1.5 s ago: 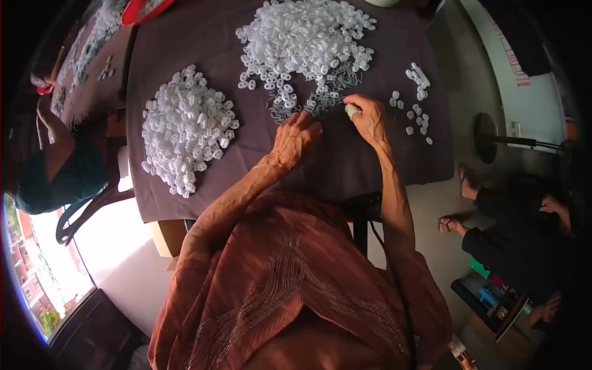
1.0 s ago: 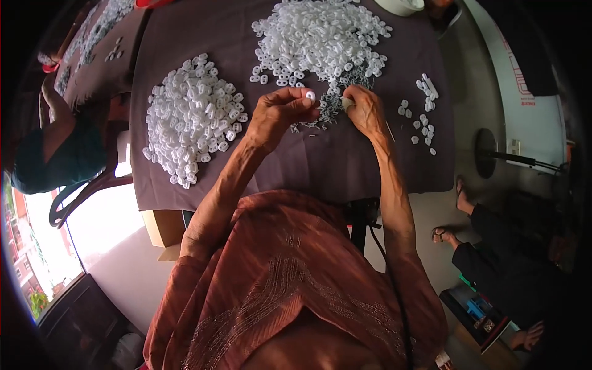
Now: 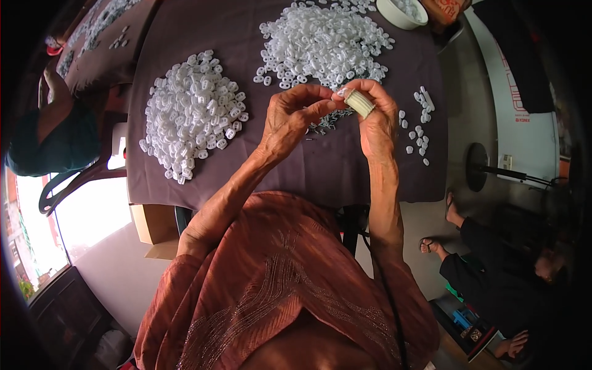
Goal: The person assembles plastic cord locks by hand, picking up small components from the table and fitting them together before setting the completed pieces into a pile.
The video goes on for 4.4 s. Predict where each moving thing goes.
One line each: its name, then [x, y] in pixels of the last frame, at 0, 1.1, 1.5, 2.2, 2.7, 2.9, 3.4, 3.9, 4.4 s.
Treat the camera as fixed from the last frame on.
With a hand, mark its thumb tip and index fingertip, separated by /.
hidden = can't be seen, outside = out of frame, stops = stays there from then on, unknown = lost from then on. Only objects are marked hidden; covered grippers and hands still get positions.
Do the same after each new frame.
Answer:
white plastic cord lock half: [335, 96] [312, 56] [322, 59] [327, 59] [339, 66] [342, 69] [347, 72] [338, 69] [308, 46]
white plastic cord lock half: [343, 92] [303, 131] stops
left hand: [334, 103]/[333, 101] [304, 55]/[309, 54] [320, 62]/[324, 60] [329, 64]/[330, 59] [342, 73]/[343, 64] [345, 75]/[345, 69] [346, 78]/[347, 73] [341, 74]/[341, 70] [307, 50]/[312, 47]
right hand: [349, 94]/[345, 88] [344, 130]/[342, 124] [357, 113]/[353, 104] [357, 82]/[346, 65] [363, 64]/[358, 58] [362, 66]/[358, 60] [368, 72]/[359, 63] [360, 65]/[351, 54] [342, 120]/[332, 112]

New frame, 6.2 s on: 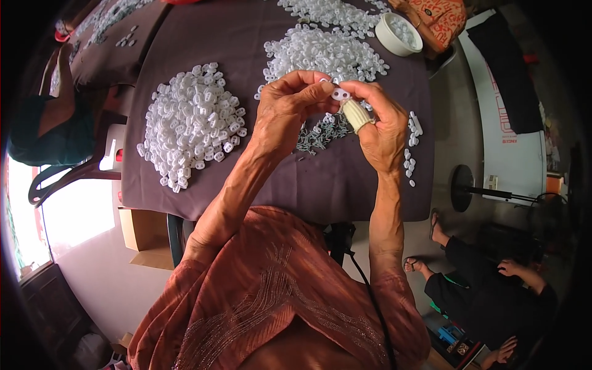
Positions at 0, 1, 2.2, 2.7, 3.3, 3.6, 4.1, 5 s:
white plastic cord lock half: [325, 81] [331, 85] [339, 90] [337, 91] [334, 86] [334, 89] stops
white plastic cord lock half: [340, 94] [347, 88] [356, 80] [352, 82] [366, 83] [351, 94] [363, 87] [353, 83]
left hand: [325, 84]/[328, 84] [338, 89]/[337, 86] [345, 95]/[344, 93] [346, 94]/[345, 92] [340, 89]/[341, 91] [340, 90]/[340, 90] [345, 96]/[344, 94] [345, 96]/[347, 94]
right hand: [353, 105]/[347, 87] [362, 99]/[352, 79] [367, 90]/[360, 72] [364, 93]/[357, 74] [377, 96]/[365, 78] [374, 108]/[357, 88] [372, 97]/[365, 76] [367, 92]/[355, 72]

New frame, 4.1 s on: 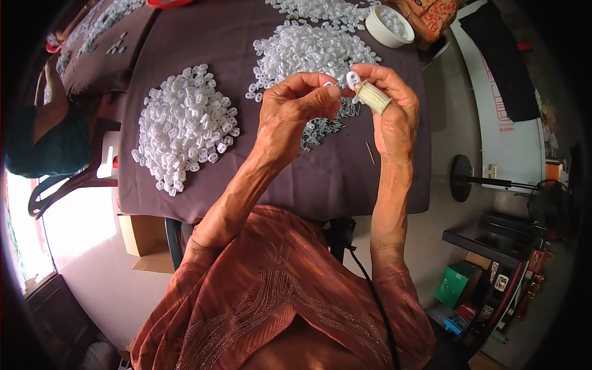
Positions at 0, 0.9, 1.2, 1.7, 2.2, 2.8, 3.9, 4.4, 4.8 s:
white plastic cord lock half: [329, 84] [328, 84] [328, 84] [329, 84] [326, 80] [328, 81] [332, 79] [335, 81] [344, 83]
white plastic cord lock half: [352, 80] [344, 76] [343, 76] [342, 77] [340, 77] [336, 76] [336, 78] [338, 81] [347, 84]
left hand: [335, 90]/[334, 88] [336, 89]/[337, 88] [336, 88]/[337, 86] [337, 89]/[336, 87] [330, 85]/[332, 84] [329, 83]/[332, 83] [329, 83]/[336, 86] [322, 77]/[332, 85] [333, 74]/[337, 83]
right hand: [363, 89]/[355, 69] [358, 85]/[344, 65] [356, 84]/[344, 67] [362, 88]/[343, 67] [356, 86]/[341, 67] [356, 89]/[339, 67] [357, 96]/[338, 72] [347, 98]/[339, 70] [360, 103]/[348, 72]

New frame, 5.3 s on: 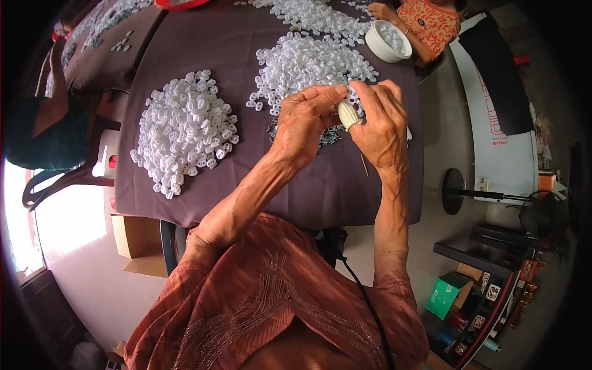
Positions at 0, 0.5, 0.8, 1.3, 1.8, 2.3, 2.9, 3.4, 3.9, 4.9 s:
white plastic cord lock half: [352, 93] [351, 98] [350, 98] hidden hidden hidden hidden [345, 111] [347, 104] [342, 105]
left hand: [340, 89]/[344, 93] [340, 92]/[344, 98] [340, 94]/[343, 98] [340, 97]/[343, 102] [340, 99]/[342, 103] [338, 100]/[342, 105] [338, 103]/[342, 107] [334, 102]/[339, 107] [338, 105]/[342, 108] [341, 110]/[341, 113]
right hand: [361, 112]/[353, 83] [365, 117]/[355, 89] [363, 114]/[355, 90] [357, 115]/[354, 93] [355, 116]/[352, 96] [351, 118]/[351, 99] [353, 118]/[352, 103] stops

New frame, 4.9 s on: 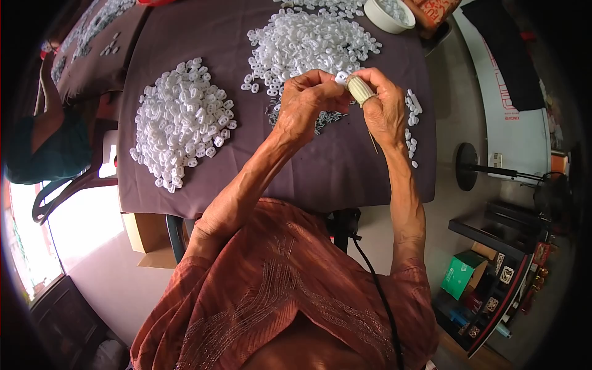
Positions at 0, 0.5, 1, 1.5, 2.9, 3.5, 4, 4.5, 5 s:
white plastic cord lock half: hidden hidden hidden hidden [301, 92] [309, 93] [314, 99] [319, 105] [318, 97]
left hand: [340, 84]/[341, 87] [335, 85]/[337, 85] [180, 89]/[187, 88] [272, 100]/[276, 99] [295, 91]/[300, 91] [304, 92]/[307, 96] [289, 85]/[292, 88] [313, 102]/[313, 104] [315, 98]/[313, 96]
right hand: [360, 86]/[351, 79] [358, 84]/[347, 81] [359, 109]/[353, 103] [329, 114]/[329, 103] [325, 101]/[317, 91] [325, 95]/[314, 89] [337, 126]/[333, 120] [348, 114]/[341, 106] [342, 107]/[331, 99]

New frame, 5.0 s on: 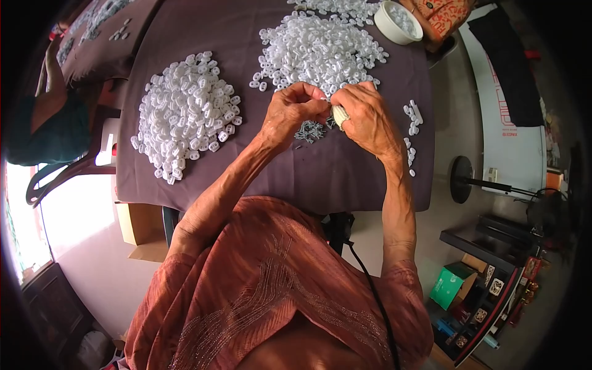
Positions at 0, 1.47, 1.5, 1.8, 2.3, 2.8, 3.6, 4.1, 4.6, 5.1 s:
white plastic cord lock half: [327, 100] [352, 61] [356, 60] [362, 70] [360, 72] [357, 70] [307, 39] [290, 36] [295, 44] [328, 59]
white plastic cord lock half: hidden hidden hidden hidden hidden hidden hidden hidden [331, 64] [352, 63]
left hand: [325, 101]/[322, 99] [347, 64]/[352, 63] [348, 64]/[354, 63] [359, 75]/[357, 71] [358, 78]/[355, 73] [356, 77]/[353, 73] [301, 43]/[308, 38] [282, 38]/[290, 37] [293, 43]/[298, 45] [323, 58]/[330, 60]
right hand: [349, 112]/[340, 103] [383, 86]/[375, 70] [384, 85]/[378, 69] [388, 81]/[384, 67] [383, 81]/[379, 70] [380, 83]/[369, 70] [333, 85]/[325, 78] [307, 90]/[301, 83] [340, 65]/[331, 54] [362, 70]/[358, 59]

